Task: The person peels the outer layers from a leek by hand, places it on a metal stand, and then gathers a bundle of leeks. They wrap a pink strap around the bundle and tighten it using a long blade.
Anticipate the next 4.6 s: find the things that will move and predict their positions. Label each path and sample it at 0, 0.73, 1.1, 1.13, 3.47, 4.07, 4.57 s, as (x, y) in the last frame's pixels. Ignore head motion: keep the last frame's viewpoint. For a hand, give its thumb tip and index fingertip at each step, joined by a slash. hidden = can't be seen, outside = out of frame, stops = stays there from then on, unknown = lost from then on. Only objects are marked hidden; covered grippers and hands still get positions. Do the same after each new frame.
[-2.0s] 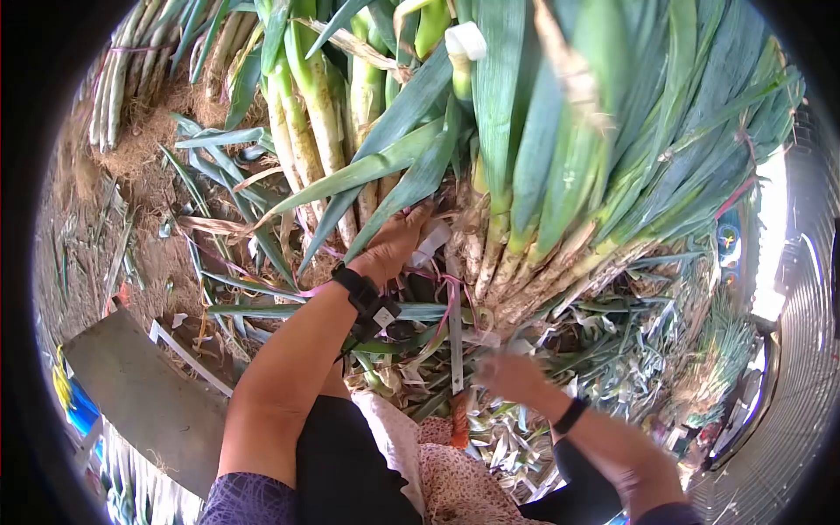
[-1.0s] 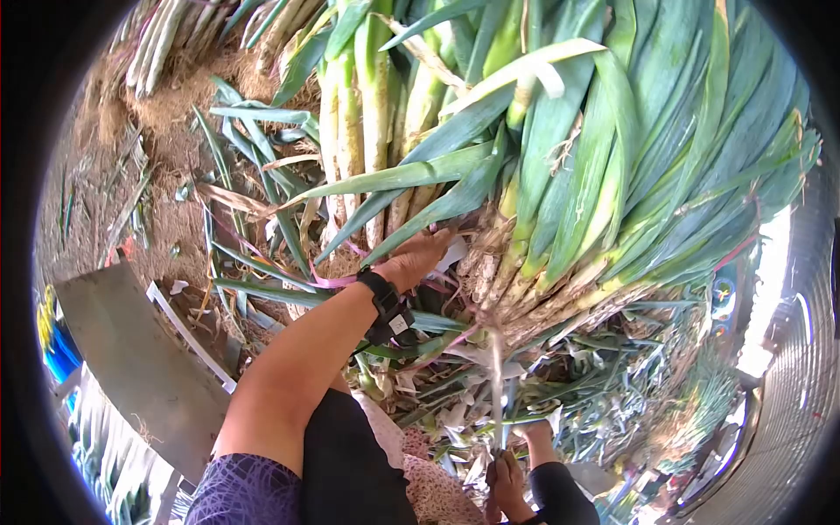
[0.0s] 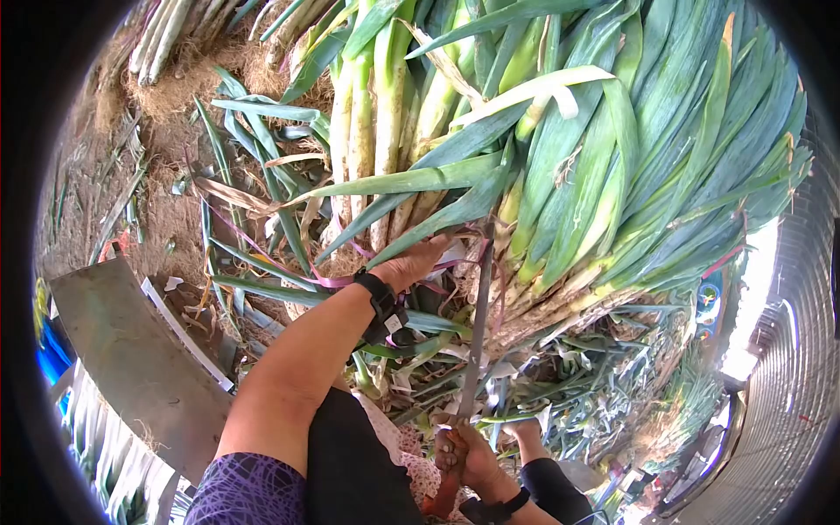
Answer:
long knife with orange handle: (474, 361) (486, 358) (490, 361) (491, 362) hidden (723, 239) (728, 87)
bunch of pink straps: (457, 260) (461, 265) (467, 273) (453, 281) hidden (754, 247) (665, 227)
left hand: (420, 228)/(440, 216) (421, 239)/(446, 228) (426, 260)/(438, 247) (429, 266)/(438, 253) unknown
right hand: (462, 418)/(437, 418) (467, 404)/(457, 399) (469, 411)/(463, 404) (470, 410)/(464, 402) unknown

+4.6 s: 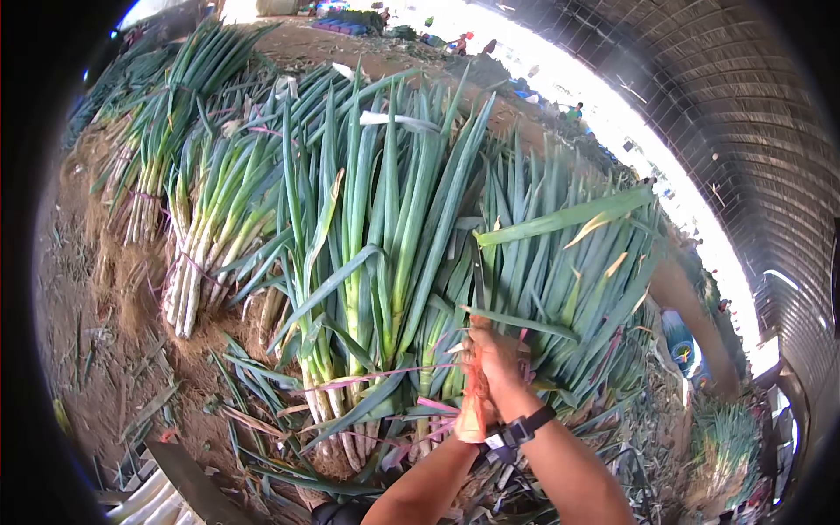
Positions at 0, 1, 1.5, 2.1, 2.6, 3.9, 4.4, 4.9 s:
long knife with orange handle: (479, 302) (536, 294) (536, 297) (541, 295) (546, 289) (540, 285) (540, 284) (538, 300)
bunch of pink straps: (440, 409) (453, 284) (447, 228) (440, 205) (426, 209) (436, 202) (450, 201) (472, 233)
left hand: (523, 394)/(524, 377) (473, 294)/(478, 289) (454, 228)/(447, 231) (446, 210)/(440, 210) (440, 214)/(443, 215) (441, 204)/(439, 201) (446, 213)/(442, 205) (483, 240)/(471, 243)
right hand: (476, 337)/(473, 335) (537, 347)/(536, 334) (539, 348)/(535, 328) (543, 340)/(538, 324) (546, 338)/(540, 324) (542, 342)/(538, 323) (540, 341)/(536, 325) (529, 343)/(531, 327)

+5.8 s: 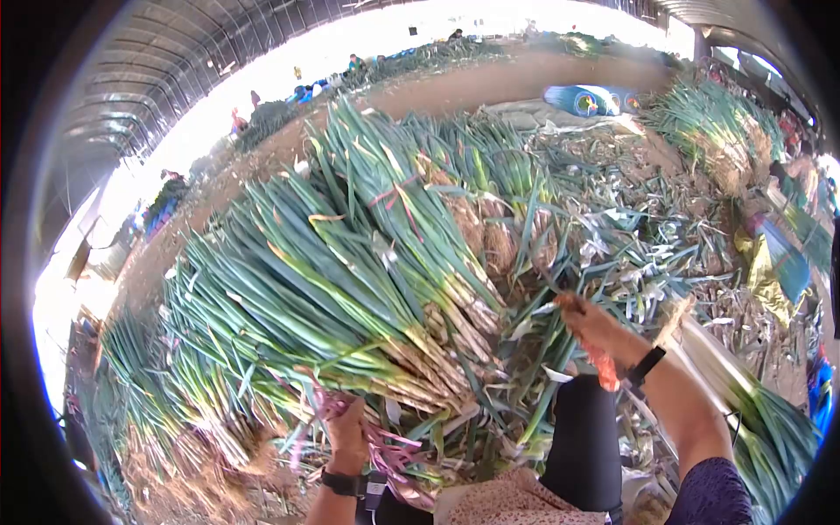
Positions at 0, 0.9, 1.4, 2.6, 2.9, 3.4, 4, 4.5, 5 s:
long knife with orange handle: (551, 286) (480, 241) (471, 236) hidden hidden hidden hidden (541, 317) (532, 312)
bunch of pink straps: (339, 409) (386, 188) (389, 200) (453, 323) (460, 309) (473, 297) (470, 301) (461, 311) (437, 427)
single pink strap: (388, 197) (403, 185) (405, 189) hidden hidden hidden hidden hidden hidden
left hand: (361, 402)/(356, 400) (389, 186)/(382, 192) (390, 201)/(383, 201) (468, 325)/(460, 332) (467, 316)/(461, 311) (477, 296)/(472, 300) (475, 302)/(470, 302) (470, 312)/(466, 319) (439, 418)/(437, 420)
right hand: (563, 316)/(557, 306) (500, 255)/(493, 258) (491, 250)/(483, 251) (561, 355)/(559, 346) (558, 359)/(557, 351) (559, 359)/(557, 350) (561, 357)/(559, 350) (570, 345)/(565, 339) (557, 350)/(551, 339)

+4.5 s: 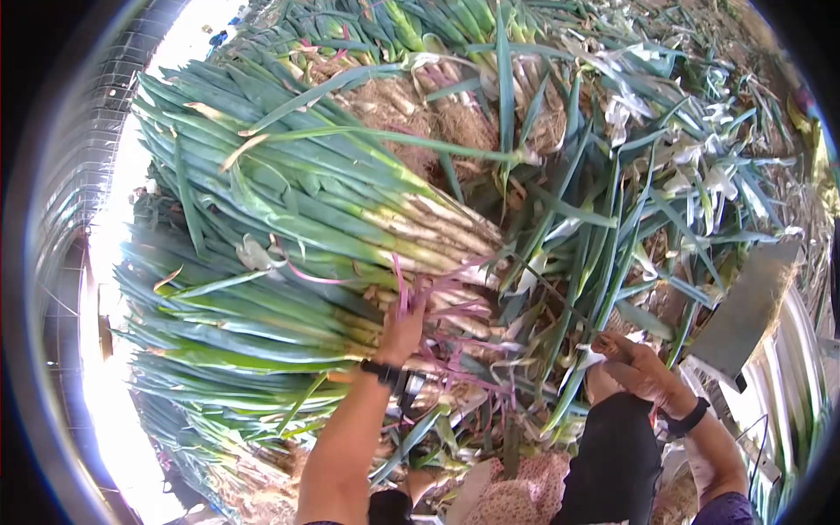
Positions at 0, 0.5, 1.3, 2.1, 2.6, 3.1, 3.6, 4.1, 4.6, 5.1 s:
long knife with orange handle: (558, 299) (534, 333) (452, 431) (262, 279) (216, 256) (216, 264) (284, 228) (578, 310) hidden hidden
bunch of pink straps: (413, 304) outside (318, 487) (231, 297) (216, 273) (216, 274) (236, 261) (177, 396) outside outside
left hand: (427, 306)/(427, 310) (403, 522)/(407, 510) (286, 478)/(289, 454) (207, 279)/(202, 271) (190, 258)/(196, 254) (191, 256)/(192, 250) (207, 231)/(204, 237) (137, 382)/(144, 376) outside outside
right hand: (611, 369)/(603, 343) (584, 410)/(575, 375) (514, 480)/(507, 439) (280, 308)/(294, 308) (230, 297)/(244, 279) (259, 355)/(280, 321) (310, 522)/(312, 425) outside/(619, 486) outside outside

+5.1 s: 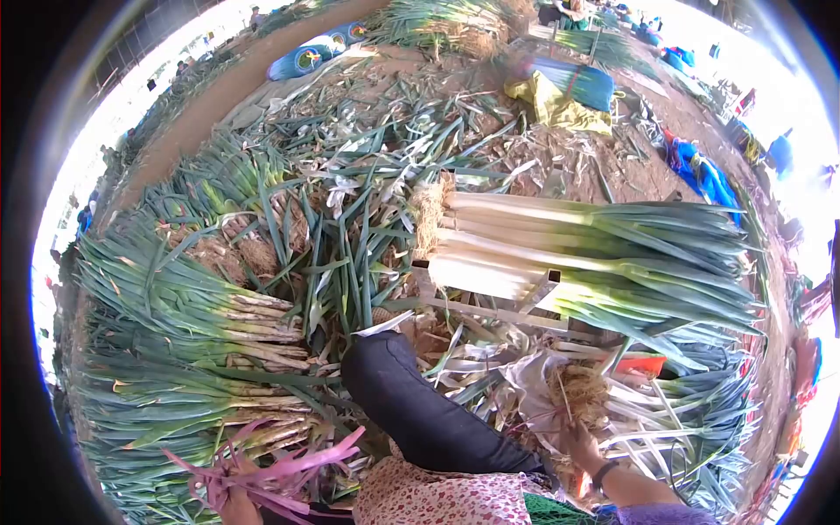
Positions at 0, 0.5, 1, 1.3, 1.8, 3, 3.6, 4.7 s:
bunch of pink straps: (256, 479) (223, 394) (218, 400) (228, 366) (277, 438) (277, 469) hidden hidden
bunch of loose leek leaves: (352, 276) (352, 276) (352, 276) (352, 276) (352, 276) (352, 276) (352, 276) (349, 330)
left hand: (226, 468)/(226, 463) (229, 381)/(233, 381) (198, 412)/(178, 376) (278, 455)/(292, 434) (303, 458)/(299, 452) (256, 494)/(246, 472) (212, 455)/(218, 444) (356, 410)/(347, 402)
right hand: (564, 433)/(572, 424) (371, 394)/(372, 278) (240, 399)/(222, 390) (217, 340)/(219, 354) (278, 468)/(278, 461) (307, 452)/(315, 443) (823, 233)/(818, 221) (316, 390)/(328, 385)

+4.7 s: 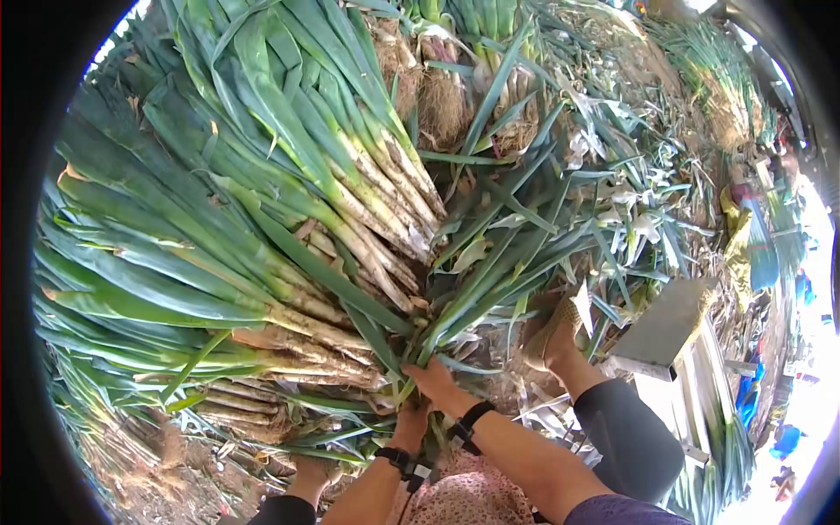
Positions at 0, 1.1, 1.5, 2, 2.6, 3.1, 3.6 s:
bunch of loose leek leaves: (479, 295) (523, 256) (646, 159) hidden hidden hidden hidden
leek with long green leaves: hidden hidden hidden (185, 391) (161, 379) hidden hidden
left hand: (428, 403)/(423, 384) (510, 325)/(511, 319) (420, 466)/(420, 445) (156, 476)/(157, 454) (159, 496)/(159, 473) outside/(144, 510) outside/(155, 513)
right hand: (410, 364)/(421, 357) (517, 294)/(510, 291) (690, 155)/(691, 150) (361, 373)/(364, 362) (255, 372)/(261, 339) unknown

